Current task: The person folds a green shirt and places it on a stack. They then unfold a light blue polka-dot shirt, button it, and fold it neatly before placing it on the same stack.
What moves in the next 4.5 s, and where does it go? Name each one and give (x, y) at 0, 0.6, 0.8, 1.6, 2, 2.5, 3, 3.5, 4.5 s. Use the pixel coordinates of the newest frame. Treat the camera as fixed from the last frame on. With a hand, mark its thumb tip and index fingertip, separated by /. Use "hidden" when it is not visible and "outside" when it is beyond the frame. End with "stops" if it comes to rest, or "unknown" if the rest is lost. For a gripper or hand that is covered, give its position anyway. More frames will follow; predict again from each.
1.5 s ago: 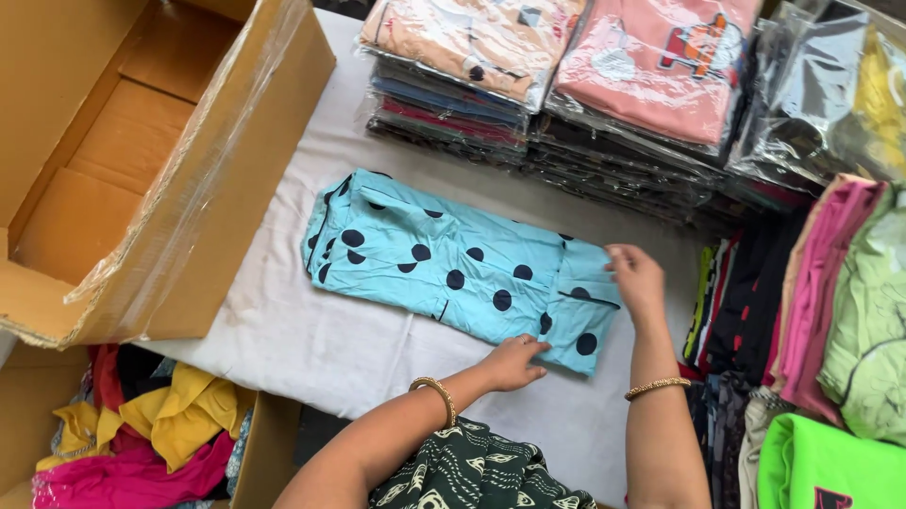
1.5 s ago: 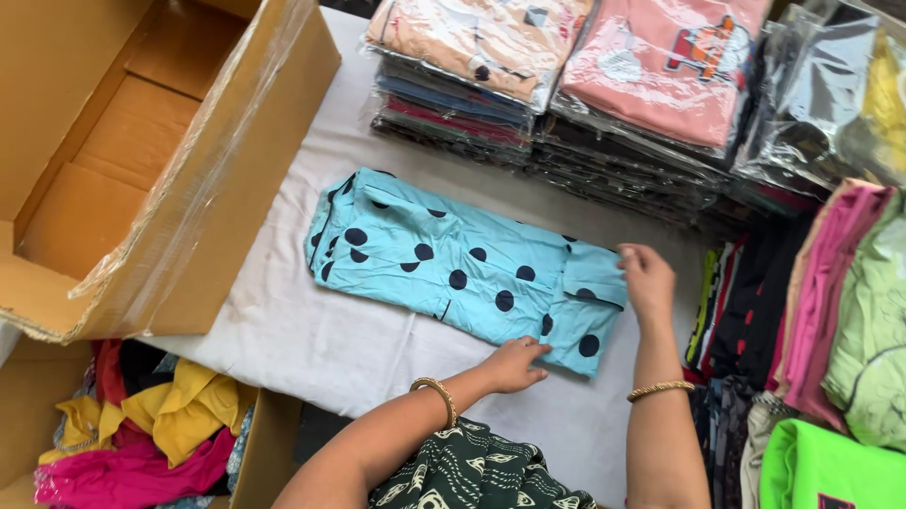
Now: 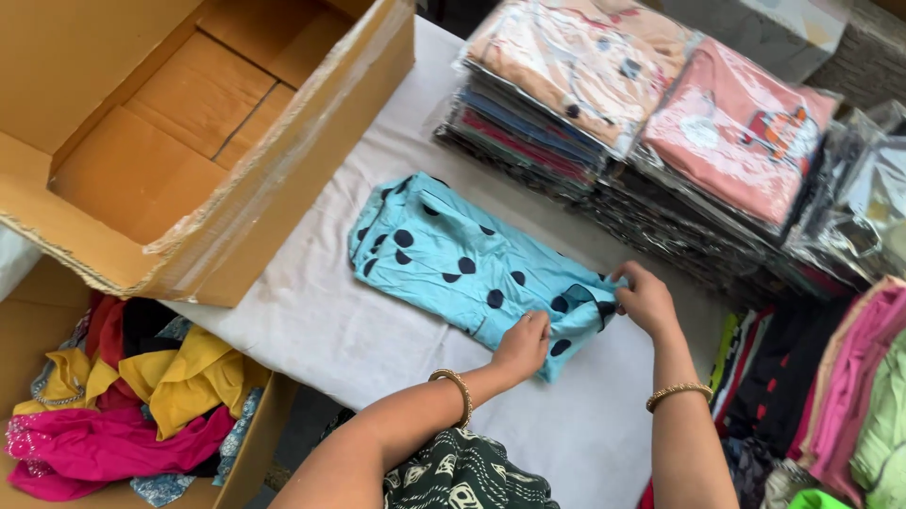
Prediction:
light blue polka-dot shirt: (478, 274) (429, 245) (409, 239) (440, 219) (567, 281) (578, 329) (581, 337) (595, 337) (580, 329)
left hand: (548, 340)/(545, 331) (400, 262)/(406, 251) (363, 252)/(358, 244) (391, 207)/(383, 194) (540, 213)/(565, 203) (491, 354)/(522, 360) (524, 332)/(527, 304) (550, 377)/(576, 347) (537, 373)/(564, 345)
right hand: (624, 293)/(620, 277) (456, 191)/(443, 188) (401, 181)/(395, 177) (500, 199)/(508, 168) (643, 306)/(652, 293) (595, 428)/(589, 404) (617, 387)/(629, 385) (663, 353)/(664, 346) (571, 238)/(563, 238)

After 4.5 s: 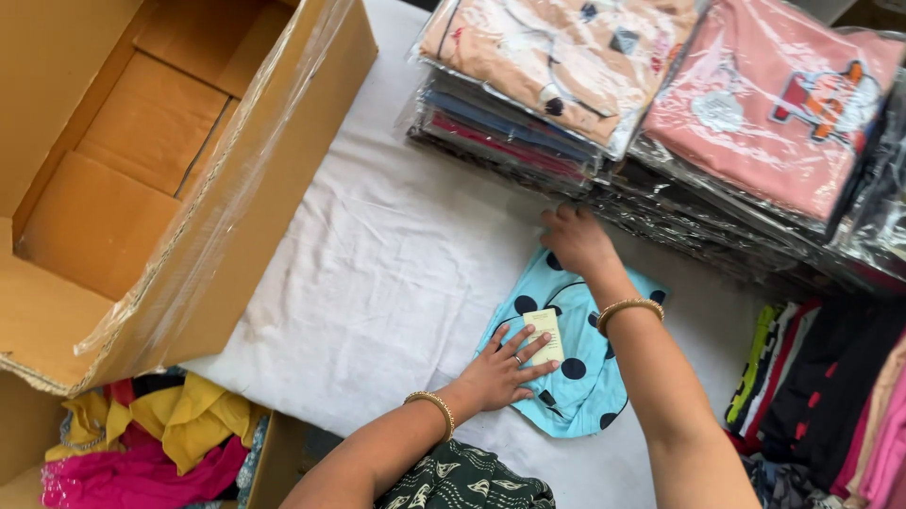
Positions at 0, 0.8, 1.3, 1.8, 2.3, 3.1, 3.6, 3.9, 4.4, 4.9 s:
light blue polka-dot shirt: (573, 346) (584, 344) (593, 347) (574, 351) (593, 338) outside outside outside outside outside
left hand: (531, 395)/(557, 363) (510, 324)/(504, 317) (523, 325)/(519, 304) (555, 357)/(569, 325) (539, 332)/(531, 316) (885, 504)/outside outside outside outside outside
right hand: (555, 244)/(547, 243) (655, 381)/(656, 374) (634, 385)/(660, 367) (591, 358)/(623, 332) (632, 366)/(630, 356) outside outside outside outside outside

